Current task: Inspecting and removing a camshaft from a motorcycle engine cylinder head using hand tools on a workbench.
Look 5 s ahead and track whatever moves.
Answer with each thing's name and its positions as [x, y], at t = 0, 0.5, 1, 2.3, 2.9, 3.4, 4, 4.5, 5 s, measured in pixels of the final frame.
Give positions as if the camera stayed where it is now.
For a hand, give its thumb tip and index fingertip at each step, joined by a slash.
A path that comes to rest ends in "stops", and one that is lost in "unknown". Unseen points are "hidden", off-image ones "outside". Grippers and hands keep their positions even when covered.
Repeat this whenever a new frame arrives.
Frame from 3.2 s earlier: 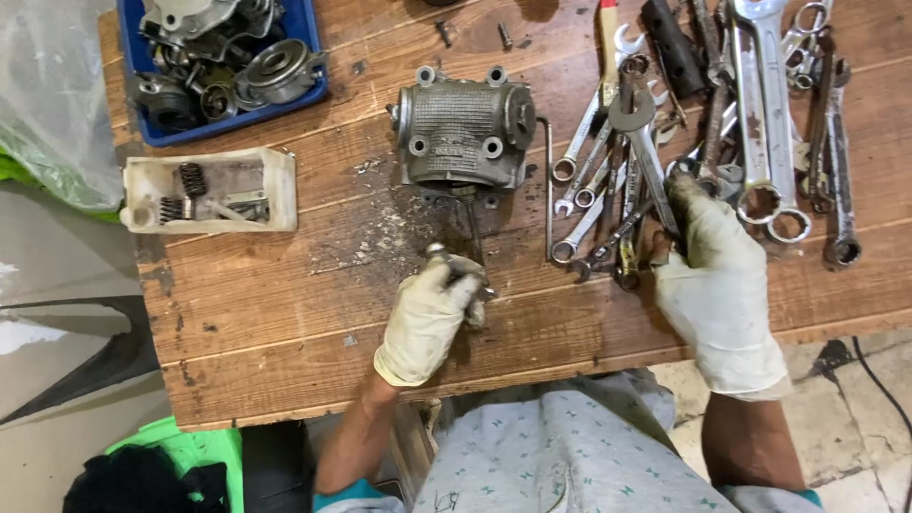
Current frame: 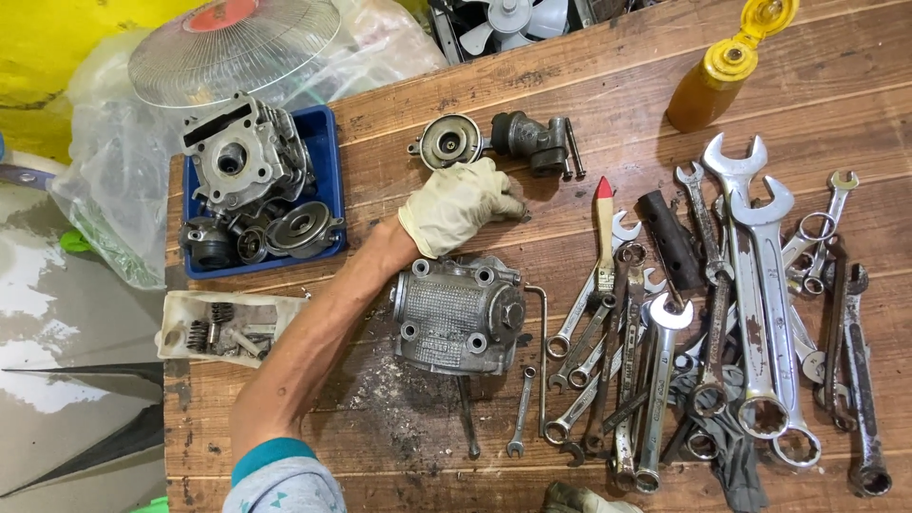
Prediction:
camshaft with bearing and long bolt: [467, 413] [467, 413] [467, 413] [434, 404] [451, 446] [438, 443] [442, 430] [441, 430] [440, 441]
left hand: [516, 219]/[523, 217] [443, 130]/[436, 120] [404, 150]/[404, 131] [353, 360]/[318, 304] [444, 438]/[445, 404] [449, 441]/[455, 424] [443, 426]/[451, 409] [448, 429]/[455, 406] [453, 458]/[455, 425]

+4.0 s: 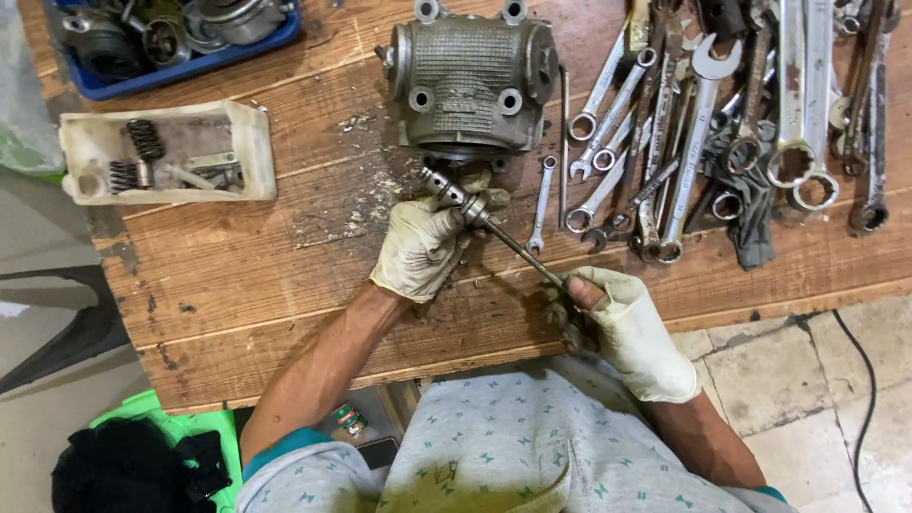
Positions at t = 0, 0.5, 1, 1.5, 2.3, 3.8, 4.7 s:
camshaft with bearing and long bolt: [475, 212] [476, 209] [478, 219] [480, 225] [478, 217] [477, 222] [458, 202]
left hand: [475, 208]/[477, 195] [486, 204]/[487, 185] [501, 223]/[494, 197] [475, 244]/[485, 200] [488, 236]/[483, 192] [458, 221]/[484, 187] [453, 198]/[481, 193]
right hand: [567, 281]/[564, 296] [553, 284]/[563, 285] [561, 282]/[566, 277] [565, 284]/[559, 272] [562, 280]/[553, 271] [565, 294]/[566, 277] [555, 289]/[560, 263]

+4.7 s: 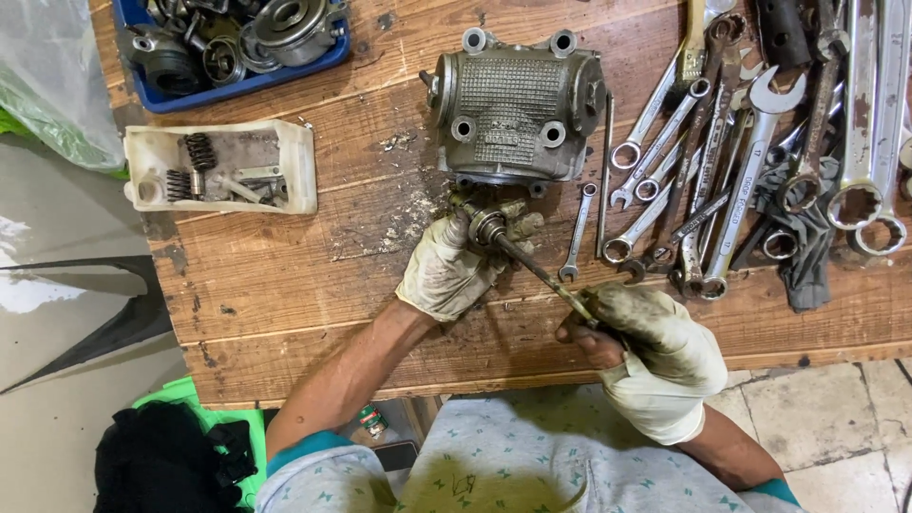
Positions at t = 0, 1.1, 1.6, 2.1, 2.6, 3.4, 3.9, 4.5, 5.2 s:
camshaft with bearing and long bolt: [493, 234] [514, 291] [591, 317] [620, 348] [612, 346] [566, 324] [579, 337] [585, 344] [589, 345]
left hand: [487, 226]/[515, 220] [559, 334]/[537, 243] [616, 343]/[602, 269] [611, 363]/[633, 301] [617, 365]/[629, 304] [586, 337]/[582, 296] [597, 339]/[597, 309] [601, 350]/[603, 309] [611, 358]/[615, 305]
right hand: [588, 332]/[594, 306] [565, 301]/[559, 291] [607, 317]/[594, 280] [607, 300]/[600, 279] [595, 319]/[602, 283] [600, 304]/[598, 277] [593, 316]/[592, 308] [602, 317]/[599, 312] [605, 315]/[603, 313]

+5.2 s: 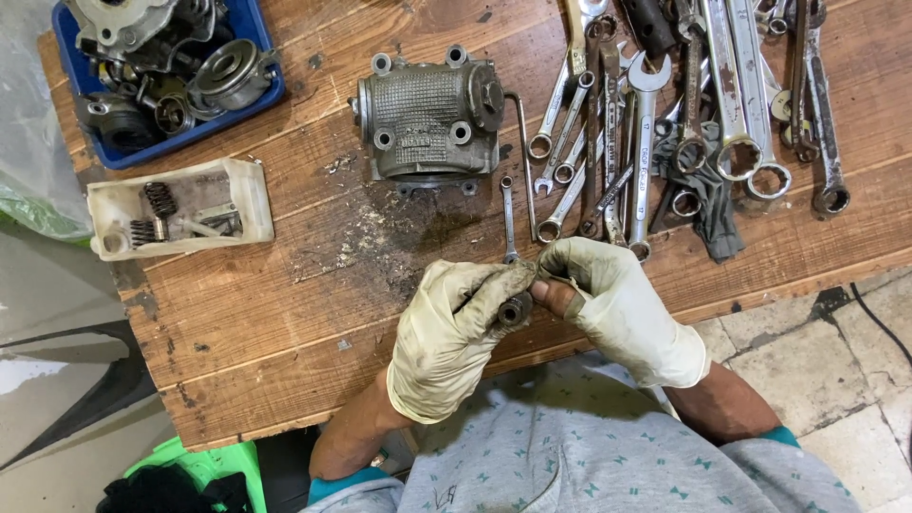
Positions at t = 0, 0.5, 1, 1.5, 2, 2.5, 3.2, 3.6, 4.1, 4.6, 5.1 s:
camshaft with bearing and long bolt: [514, 306] [522, 301] [526, 296] [525, 294] [521, 285] [449, 262] [432, 256] [433, 255] [432, 250] [411, 265] [435, 284]
left hand: [529, 312]/[524, 263] [534, 319]/[529, 261] [529, 309]/[530, 266] [530, 311]/[517, 246] [523, 309]/[515, 259] [425, 231]/[412, 207] [384, 228]/[402, 199] [386, 227]/[407, 198] [390, 228]/[408, 198] [396, 259]/[369, 229] [425, 294]/[385, 261]
right hand: [528, 280]/[529, 280] [530, 261]/[530, 262] [536, 244]/[530, 248] [539, 272]/[543, 271] [538, 269]/[535, 263] [518, 312]/[513, 279] [523, 342]/[513, 292] [521, 350]/[513, 291] [513, 354]/[509, 295] [483, 287]/[476, 267] [476, 280]/[469, 271]

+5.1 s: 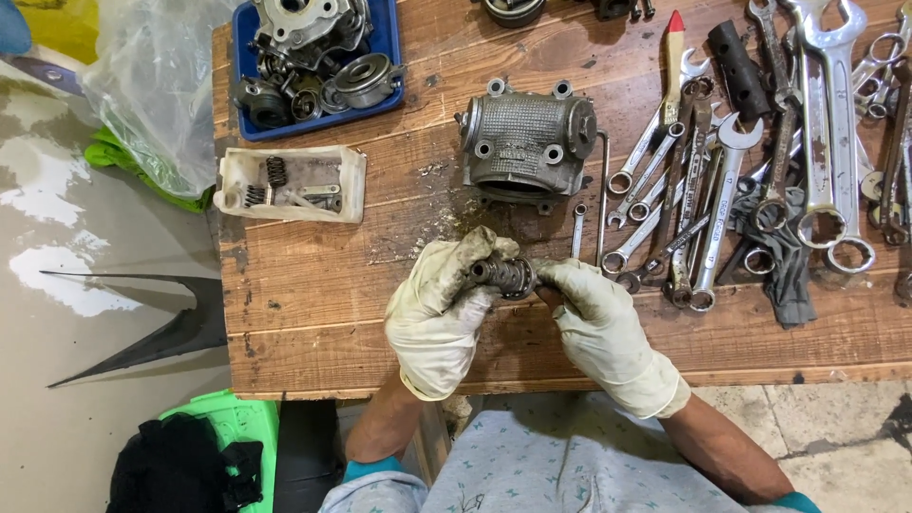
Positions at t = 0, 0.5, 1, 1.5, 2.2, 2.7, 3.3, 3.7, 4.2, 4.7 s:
camshaft with bearing and long bolt: [506, 276] [514, 285] [500, 287] [462, 279] [461, 301] [465, 318] [467, 344] [464, 344] [453, 340] [429, 294]
large silver combination wrench: [721, 211] [721, 211] [721, 211] [721, 211] [699, 197] [585, 254] [453, 320] [455, 329] [460, 325] [465, 275]
left hand: [502, 277]/[475, 240] [511, 291]/[491, 253] [513, 307]/[498, 226] [453, 277]/[468, 249] [437, 298]/[483, 291] [442, 285]/[486, 283] [412, 286]/[446, 283] [411, 283]/[446, 282] [422, 269]/[463, 270] [409, 270]/[462, 270]
right hand: [538, 287]/[534, 276] [537, 294]/[533, 279] [526, 289]/[521, 281] [638, 262]/[656, 220] [700, 269]/[723, 239] [625, 297]/[614, 292] [560, 413]/[525, 356] [556, 412]/[515, 334] [555, 418]/[535, 372] [531, 345]/[517, 327]

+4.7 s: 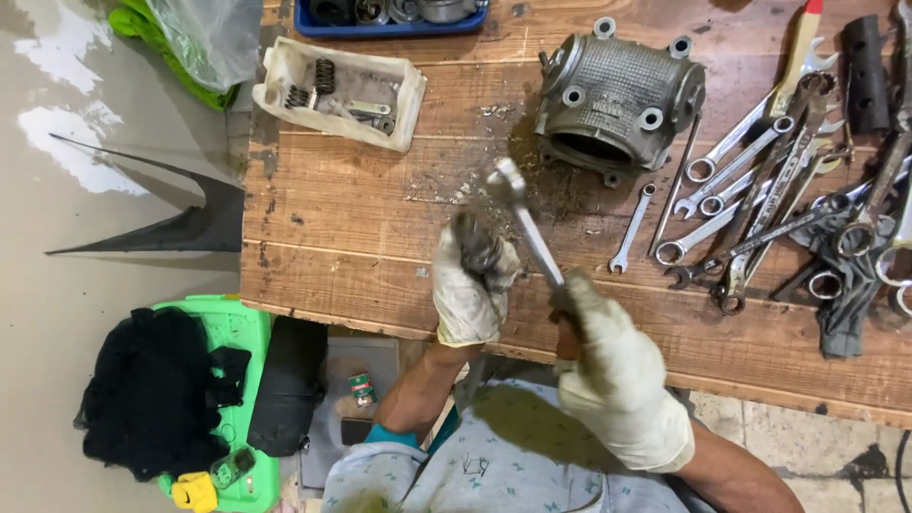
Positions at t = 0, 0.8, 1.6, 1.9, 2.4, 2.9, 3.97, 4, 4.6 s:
camshaft with bearing and long bolt: [477, 248] [526, 244] [540, 258] [545, 257] [570, 252] [565, 247] stops
large silver combination wrench: [533, 235] [607, 202] [567, 262] [568, 274] [599, 233] [597, 250] [631, 222] [634, 220] [615, 233]
left hand: [463, 219]/[515, 231] [502, 227]/[518, 274] [517, 249]/[556, 270] [526, 268]/[540, 276] [557, 265]/[562, 232] [557, 266]/[556, 253] [571, 264]/[553, 229] [569, 263]/[551, 227] [553, 275]/[544, 252]
right hand: [568, 323]/[558, 301] [616, 255]/[628, 235] [620, 291]/[606, 267] [611, 300]/[608, 285] [606, 270]/[606, 259] [611, 286]/[607, 275] [625, 276]/[625, 255] [627, 275]/[630, 252] [611, 298]/[604, 281]

